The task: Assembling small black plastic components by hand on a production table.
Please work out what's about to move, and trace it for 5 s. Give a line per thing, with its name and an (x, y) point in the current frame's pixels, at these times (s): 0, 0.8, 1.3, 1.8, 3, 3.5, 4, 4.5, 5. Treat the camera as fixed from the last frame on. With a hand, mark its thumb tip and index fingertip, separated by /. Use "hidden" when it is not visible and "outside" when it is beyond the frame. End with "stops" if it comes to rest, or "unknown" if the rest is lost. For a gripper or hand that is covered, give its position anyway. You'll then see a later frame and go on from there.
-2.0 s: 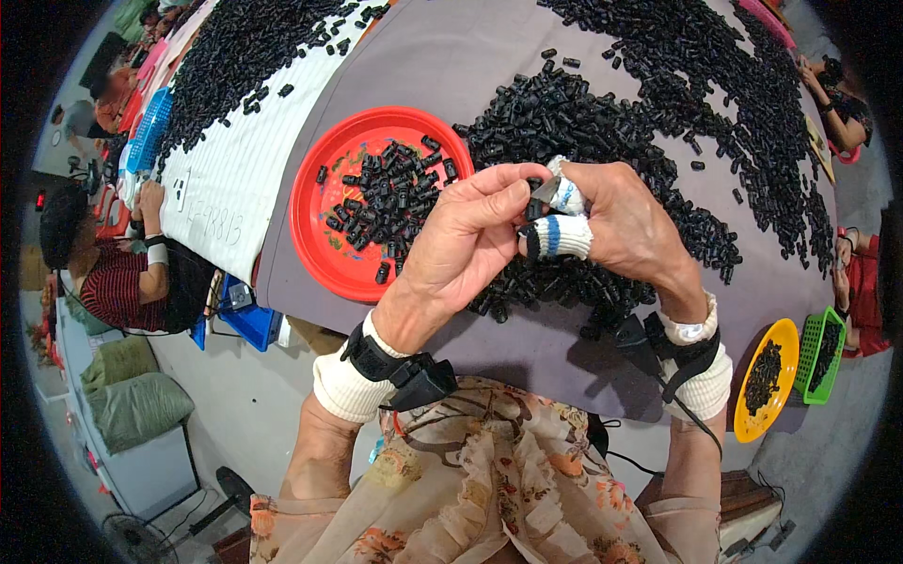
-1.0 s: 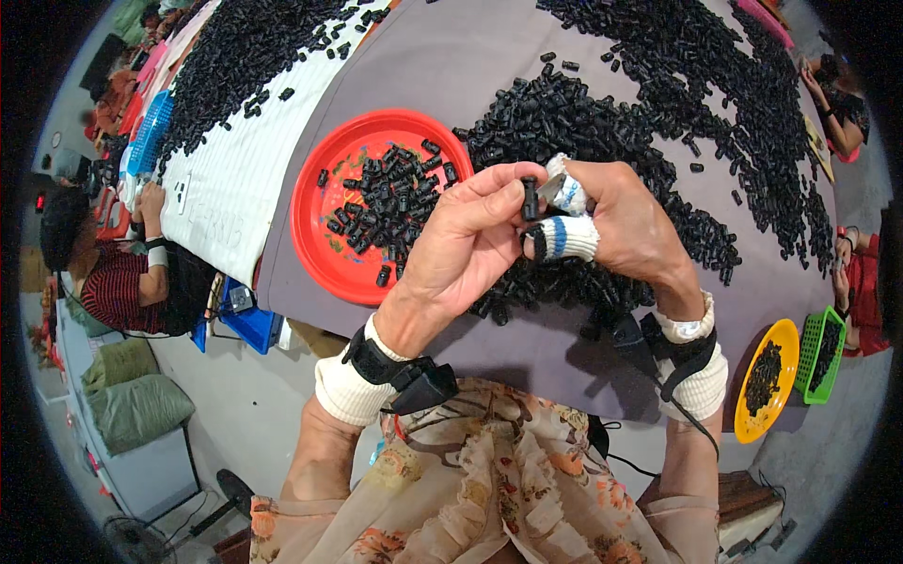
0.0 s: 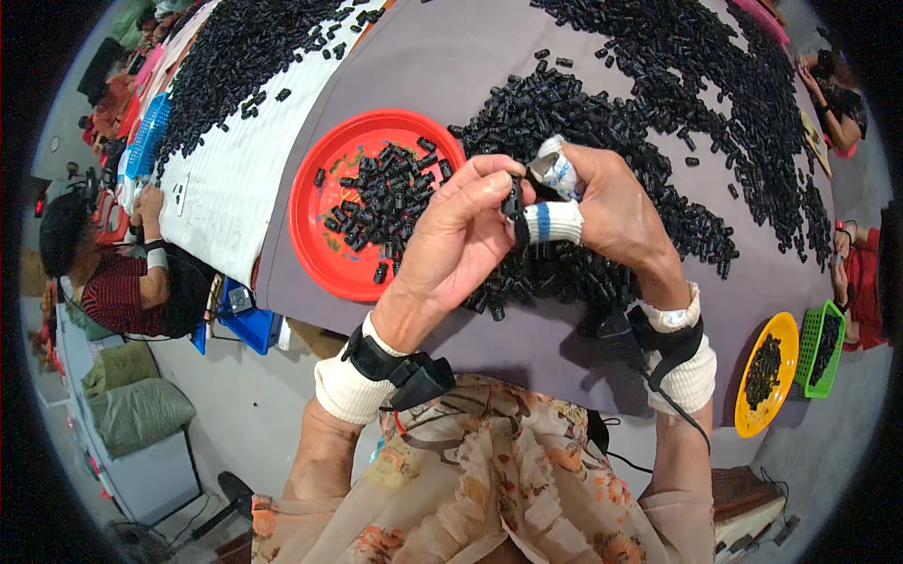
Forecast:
small trimming knife with wrapped handle: (553, 171) (600, 126) (601, 155) (561, 181) (545, 185) (551, 180) (551, 180) (547, 186) (558, 170)
small black plastic component: hidden hidden hidden (511, 184) (520, 192) stops
left hand: (495, 178)/(511, 165) (453, 202)/(452, 187) (533, 225)/(526, 208) (488, 171)/(516, 158) (499, 174)/(523, 164) stops
right hand: (523, 219)/(542, 196) (570, 151)/(580, 151) (577, 179)/(587, 179) (527, 222)/(552, 204) (511, 227)/(542, 204) (513, 224)/(538, 202) (517, 234)/(543, 203) (514, 230)/(545, 203) (525, 224)/(550, 197)

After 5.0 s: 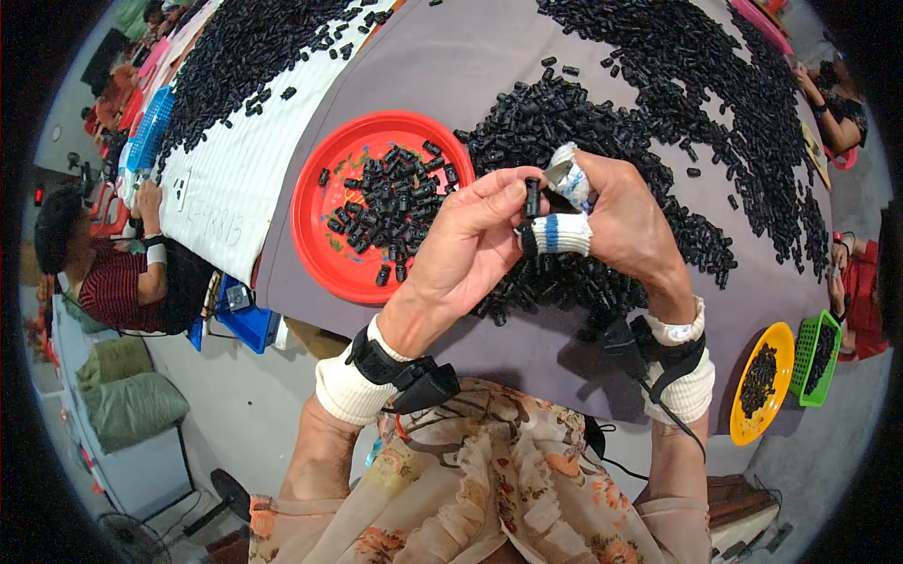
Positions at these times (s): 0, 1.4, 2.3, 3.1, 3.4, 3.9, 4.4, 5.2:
small trimming knife with wrapped handle: (566, 179) (554, 186) (549, 195) (552, 196) (546, 196) (540, 195) (542, 190) (602, 157)
small black plastic component: (532, 197) (527, 203) (528, 206) (533, 208) (528, 208) (520, 202) (521, 204) (412, 186)
left hand: (513, 181)/(538, 170) (504, 181)/(531, 173) (510, 181)/(532, 177) (516, 184)/(536, 178) (515, 184)/(533, 180) (508, 175)/(526, 172) (503, 180)/(528, 175) (402, 174)/(409, 162)
right hand: (532, 232)/(557, 205) (522, 237)/(549, 209) (516, 235)/(548, 208) (517, 237)/(547, 208) (515, 232)/(540, 206) (509, 228)/(530, 205) (514, 236)/(537, 208) (570, 188)/(584, 183)

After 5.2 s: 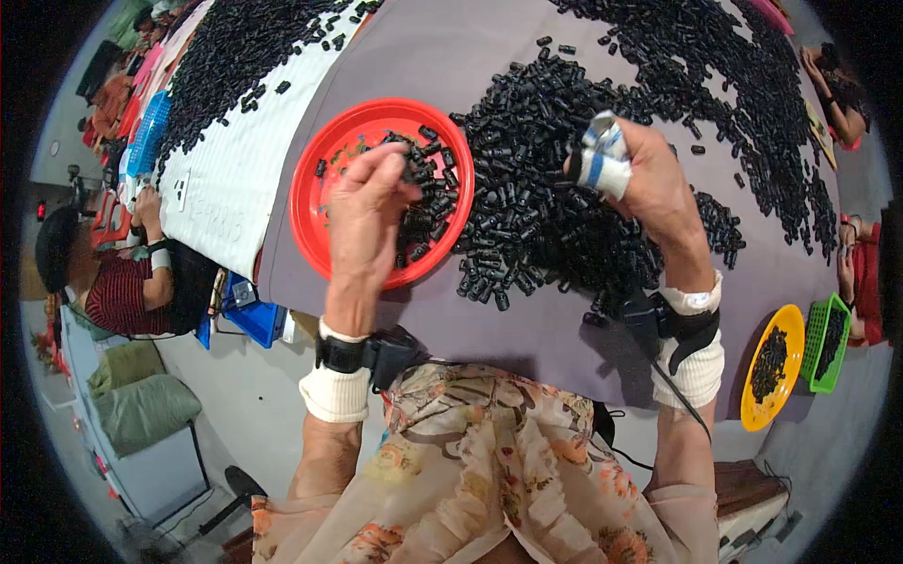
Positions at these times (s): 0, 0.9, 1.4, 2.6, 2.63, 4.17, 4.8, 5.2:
small trimming knife with wrapped handle: (601, 133) (621, 147) (592, 161) (552, 152) (552, 151) (568, 141) (589, 161) (594, 158)
small black plastic component: hidden hidden (516, 162) (523, 161) (524, 162) (524, 163) (542, 176) (545, 172)
left hand: (396, 159)/(404, 147) (542, 240)/(542, 229) (503, 161)/(521, 145) (498, 143)/(527, 131) (498, 142)/(527, 131) (502, 144)/(524, 134) (518, 156)/(538, 136) (517, 164)/(535, 139)
right hand: (570, 166)/(583, 160) (593, 167)/(607, 170) (561, 195)/(579, 186) (520, 198)/(550, 173) (521, 198)/(551, 173) (529, 191)/(553, 158) (541, 195)/(545, 141) (542, 199)/(551, 142)

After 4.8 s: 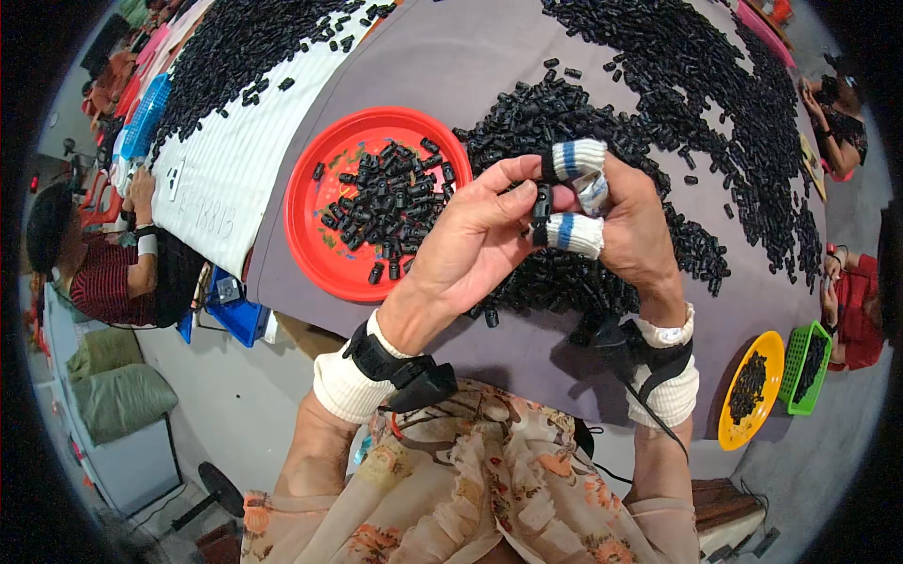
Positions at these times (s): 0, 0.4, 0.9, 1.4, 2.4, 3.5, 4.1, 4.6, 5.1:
small trimming knife with wrapped handle: (590, 190) (594, 188) (592, 196) (596, 195) (600, 200) (642, 144) (635, 171) (632, 146) (648, 167)
left hand: (523, 181)/(542, 163) (521, 189)/(539, 165) (514, 190)/(530, 171) (519, 191)/(531, 165) (532, 204)/(540, 176) (465, 208)/(467, 193) (557, 261)/(561, 246) (551, 238)/(551, 229) (562, 246)/(558, 231)
right hand: (542, 221)/(549, 168) (541, 224)/(554, 168) (535, 225)/(548, 169) (539, 230)/(550, 168) (544, 232)/(555, 173) (632, 160)/(615, 159) (613, 190)/(613, 193) (614, 171)/(607, 171) (629, 189)/(624, 186)

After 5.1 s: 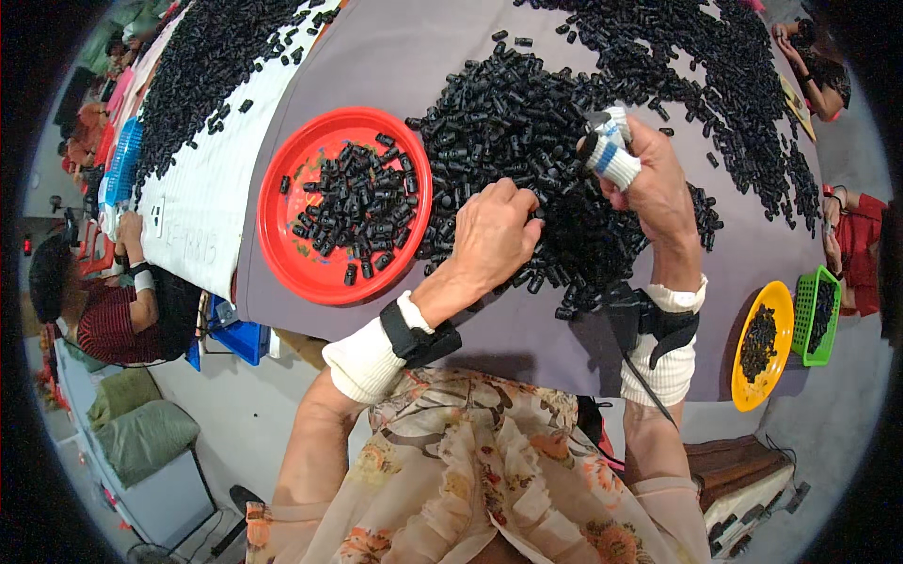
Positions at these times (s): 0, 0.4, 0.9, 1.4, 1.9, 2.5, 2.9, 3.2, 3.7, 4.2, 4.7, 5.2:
small trimming knife with wrapped handle: (608, 123) (541, 148) (467, 140) (464, 145) (474, 154) (506, 135) (508, 142) (506, 157) (535, 155) (542, 159) (543, 161) (530, 154)
small black plastic component: hidden (452, 150) (417, 153) (431, 161) (448, 166) (451, 164) (455, 170) (468, 170) (487, 169) (492, 172) (493, 174) (481, 169)
left hand: (535, 220)/(528, 205) (431, 150)/(460, 131) (390, 154)/(418, 120) (407, 159)/(433, 128) (423, 152)/(453, 131) (422, 153)/(447, 132) (427, 156)/(445, 139) (446, 150)/(457, 137) (453, 161)/(472, 146) (470, 167)/(477, 150) (467, 163)/(478, 152) (452, 164)/(472, 143)
right hand: (591, 149)/(585, 147) (512, 182)/(518, 164) (432, 203)/(466, 163) (437, 202)/(467, 166) (448, 207)/(478, 171) (468, 193)/(488, 151) (469, 194)/(490, 154) (472, 198)/(468, 131) (483, 199)/(484, 138) (488, 209)/(491, 143) (491, 211)/(492, 140) (479, 204)/(496, 130)

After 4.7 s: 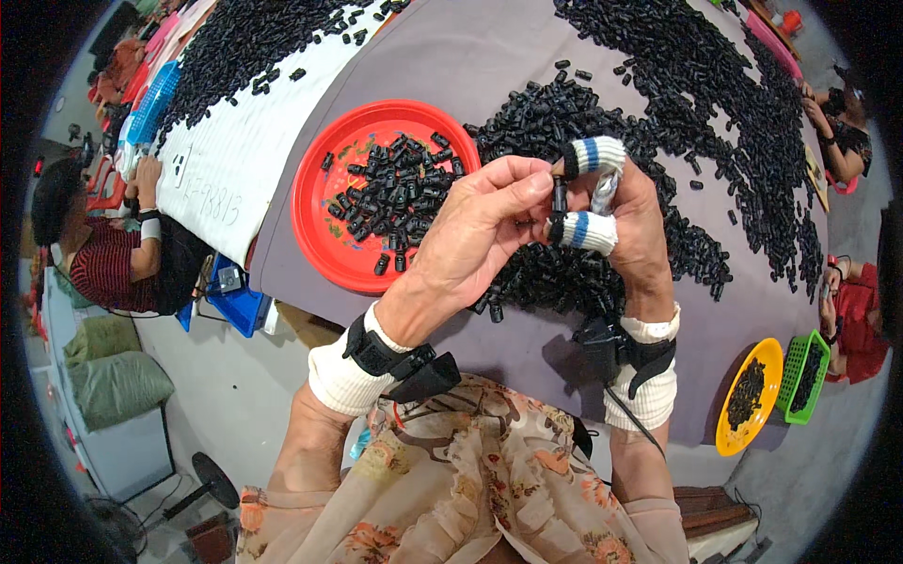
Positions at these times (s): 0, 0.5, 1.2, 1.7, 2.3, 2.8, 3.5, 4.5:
small trimming knife with wrapped handle: (604, 193) (595, 184) (571, 176) (566, 183) (577, 179) (569, 181) (568, 187) (574, 168)
small black plastic component: (559, 195) (550, 188) (551, 187) (546, 191) (545, 189) (549, 194) (550, 196) (536, 188)
left hand: (542, 180)/(549, 172) (527, 178)/(543, 162) (533, 173)/(551, 153) (531, 175)/(553, 159) (529, 168)/(552, 158) (533, 175)/(552, 160) (534, 178)/(552, 164) (520, 176)/(542, 159)
right hand: (550, 228)/(562, 164) (543, 219)/(568, 156) (538, 218)/(563, 190) (534, 223)/(547, 197) (546, 214)/(554, 205) (538, 229)/(548, 204) (534, 229)/(549, 204) (537, 213)/(561, 187)

